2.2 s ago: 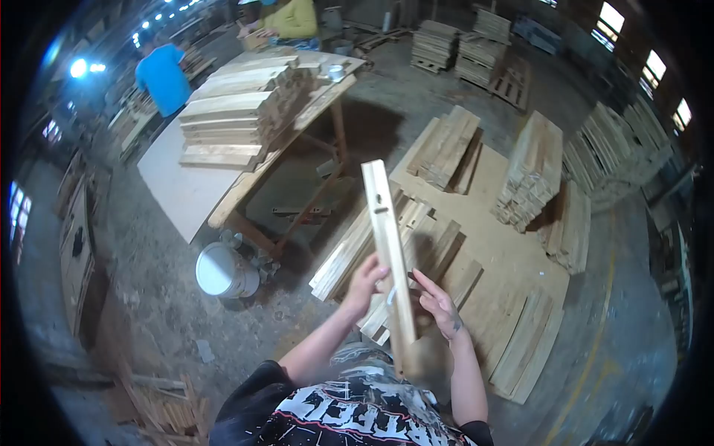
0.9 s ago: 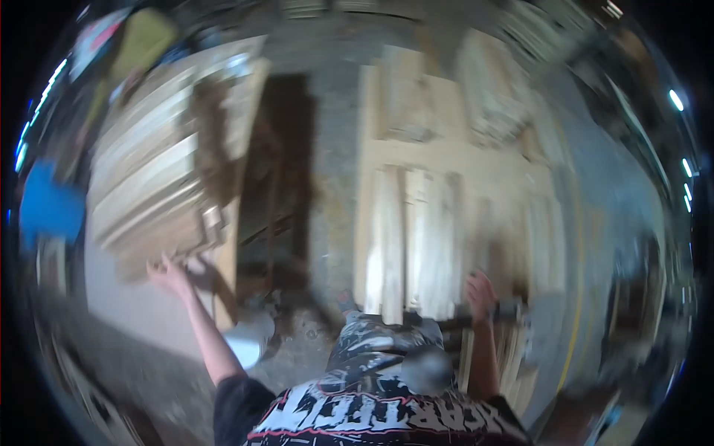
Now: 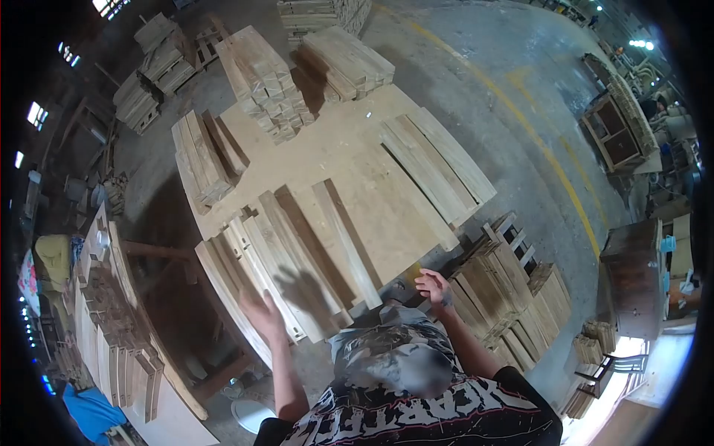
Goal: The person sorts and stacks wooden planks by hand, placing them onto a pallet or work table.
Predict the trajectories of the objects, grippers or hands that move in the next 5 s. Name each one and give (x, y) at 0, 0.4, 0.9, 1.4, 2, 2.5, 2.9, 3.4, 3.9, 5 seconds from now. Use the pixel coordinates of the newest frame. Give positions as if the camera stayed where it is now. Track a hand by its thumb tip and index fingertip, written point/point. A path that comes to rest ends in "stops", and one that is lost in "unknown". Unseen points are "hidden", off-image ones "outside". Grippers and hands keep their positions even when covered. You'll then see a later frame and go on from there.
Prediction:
slotted wooden plank: (296, 256) (296, 256) (296, 256) (296, 256) (296, 256) (296, 256) (295, 256) (286, 231) (331, 253) (402, 244)
left hand: (265, 293)/(242, 289) (296, 281)/(276, 278) (322, 281)/(307, 274) (383, 272)/(363, 274) (338, 290)/(300, 282) (334, 293)/(301, 280) (346, 315)/(347, 324) (329, 275)/(314, 278) (349, 285)/(372, 270) (384, 303)/(359, 289)
right hand: (426, 276)/(422, 270) (448, 234)/(444, 229) (482, 219)/(480, 215) (462, 189)/(458, 189) (453, 229)/(450, 225) (467, 234)/(463, 229) (464, 240)/(460, 236) (458, 239)/(453, 234) (427, 235)/(421, 236) (416, 238)/(397, 231)

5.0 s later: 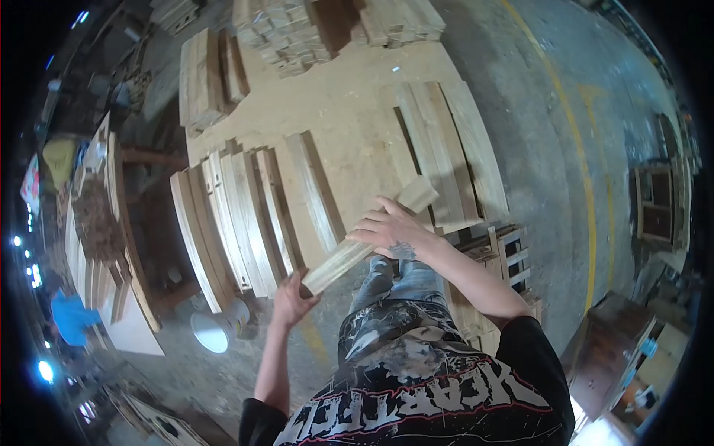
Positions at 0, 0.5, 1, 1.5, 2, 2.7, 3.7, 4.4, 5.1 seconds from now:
slotted wooden plank: (368, 236) (341, 181) (301, 198) (283, 206) (288, 215) stops
slotted wooden plank: (254, 223) (254, 223) (254, 223) (254, 223) (262, 222) (280, 218) (344, 249) (374, 204) (337, 180)
left hand: (322, 294)/(303, 269) (362, 237)/(348, 239) (330, 244)/(316, 246) (294, 254)/(285, 253) (271, 288)/(262, 295) (284, 270)/(296, 260) (373, 295)/(366, 290) (364, 256)/(345, 253) (363, 213)/(346, 219)
right hand: (373, 246)/(353, 232) (425, 258)/(431, 240) (428, 257)/(433, 241) (414, 263)/(422, 234) (410, 270)/(414, 239) (409, 270)/(415, 245) (352, 268)/(354, 251) (457, 221)/(468, 206) (502, 211)/(513, 203)

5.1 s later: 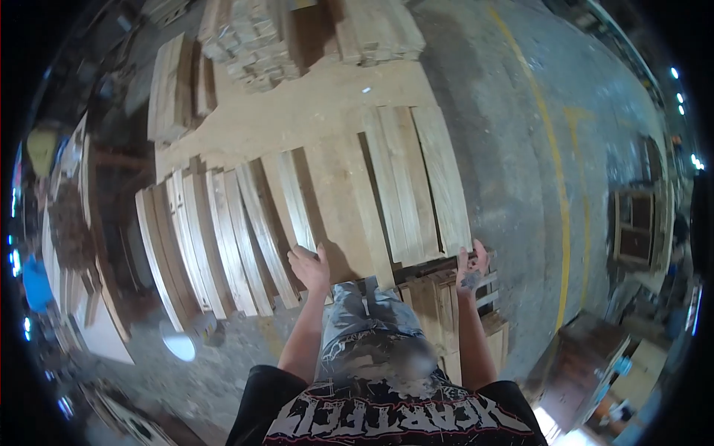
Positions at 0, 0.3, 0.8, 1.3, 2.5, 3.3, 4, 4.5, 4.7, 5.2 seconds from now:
slotted wooden plank: (297, 205) (297, 205) (297, 205) (296, 206) (309, 256) (316, 250) (304, 234) (278, 286) (243, 292) (186, 332)
slotted wooden plank: (445, 178) (444, 168) (452, 149) (410, 184) (328, 237) (335, 242) (320, 227) (288, 275) (251, 281) (183, 317)
left hand: (319, 245)/(302, 250) (318, 243)/(303, 249) (318, 244)/(302, 249) (318, 244)/(303, 248) (306, 295)/(332, 296) (312, 292)/(336, 295) (330, 300)/(327, 298) (291, 298)/(305, 296) (251, 272)/(276, 256) (168, 339)/(173, 308)
right hand: (464, 250)/(477, 242) (459, 218)/(470, 212) (462, 197)/(477, 192) (419, 246)/(425, 247) (354, 290)/(343, 294) (359, 290)/(351, 293) (319, 290)/(340, 265) (303, 298)/(318, 259) (279, 317)/(274, 274) (290, 287)/(271, 286)

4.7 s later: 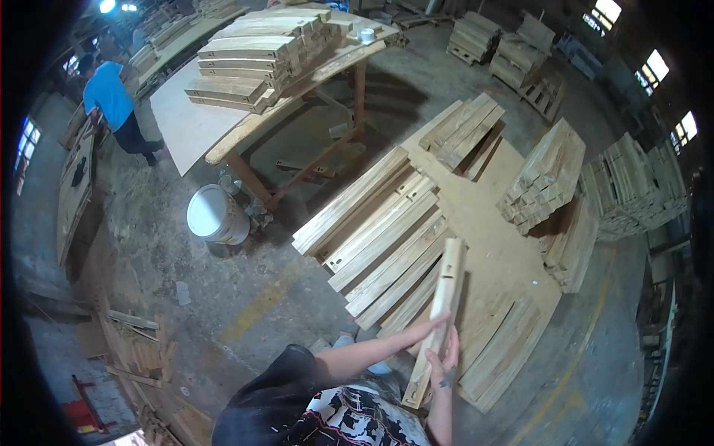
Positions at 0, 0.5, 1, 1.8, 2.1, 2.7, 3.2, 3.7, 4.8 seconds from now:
slotted wooden plank: (437, 318) (379, 286) (287, 211) (224, 104) (231, 88) (229, 95) stops
slotted wooden plank: (445, 318) (397, 283) (296, 202) (228, 94) (234, 79) (231, 89) stops
pale wooden plank: (413, 301) (413, 301) (413, 301) (413, 301) (413, 301) (413, 301) (413, 301) (425, 287) (430, 293)
left hand: (446, 312)/(447, 316) (372, 277)/(388, 262) (259, 188)/(285, 181) (215, 74)/(206, 90) (239, 75)/(219, 76) (274, 112)/(255, 102) (385, 231)/(382, 234) (391, 343)/(383, 335) (396, 337)/(387, 340)
right hand: (427, 352)/(454, 328) (476, 349)/(460, 336) (438, 293)/(427, 283) (426, 366)/(429, 361) (411, 342)/(416, 339) (379, 345)/(383, 341) (425, 381)/(427, 376) (453, 389)/(447, 389) (453, 393)/(445, 392)

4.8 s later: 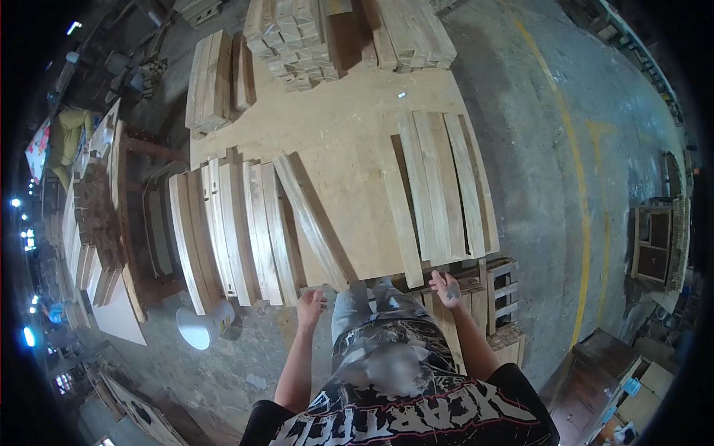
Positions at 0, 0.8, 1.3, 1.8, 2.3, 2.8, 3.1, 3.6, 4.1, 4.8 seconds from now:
slotted wooden plank: (278, 234) (278, 234) (278, 234) (278, 234) (277, 223) (271, 231) (272, 234) (345, 221) (340, 225) (342, 237)
slotted wooden plank: (467, 184) (467, 184) (465, 179) (471, 188) (394, 205) (335, 226) (324, 231) (378, 219) (361, 227) (371, 228)
left hand: (319, 288)/(322, 293) (322, 296)/(321, 298) (324, 305)/(318, 305) (305, 275)/(291, 273) (297, 284)/(284, 285) (284, 291)/(270, 293) (296, 297)/(283, 303) (362, 277)/(346, 279) (355, 288)/(341, 287) (340, 294)/(354, 295)
right hand: (434, 271)/(430, 274) (491, 241)/(491, 239) (469, 240)/(485, 227) (478, 244)/(487, 248) (403, 270)/(416, 269) (354, 292)/(369, 276) (345, 294)/(360, 281) (377, 288)/(394, 274) (366, 296)/(382, 279) (387, 289)/(392, 290)

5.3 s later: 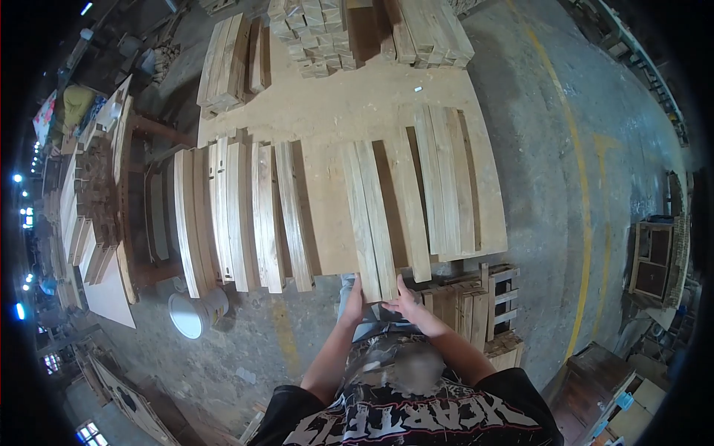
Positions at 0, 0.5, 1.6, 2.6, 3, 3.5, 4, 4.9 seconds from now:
slotted wooden plank: (361, 221) (362, 220) (255, 232) (91, 266) (90, 256) (101, 261) stops
slotted wooden plank: (378, 220) (378, 219) (266, 215) (99, 272) (95, 262) (105, 264) stops
left hand: (353, 274)/(373, 272) (354, 277)/(367, 281) (259, 263)/(277, 240) (78, 263)/(87, 278) (89, 241)/(85, 255) (119, 237)/(116, 230) (179, 227)/(184, 224) (304, 273)/(299, 269)
right hand: (399, 274)/(384, 283) (381, 292)/(396, 278) (269, 255)/(271, 207) (289, 262)/(299, 247) (282, 289)/(295, 275) (285, 295)/(298, 284) (383, 279)/(392, 267) (435, 245)/(446, 236)

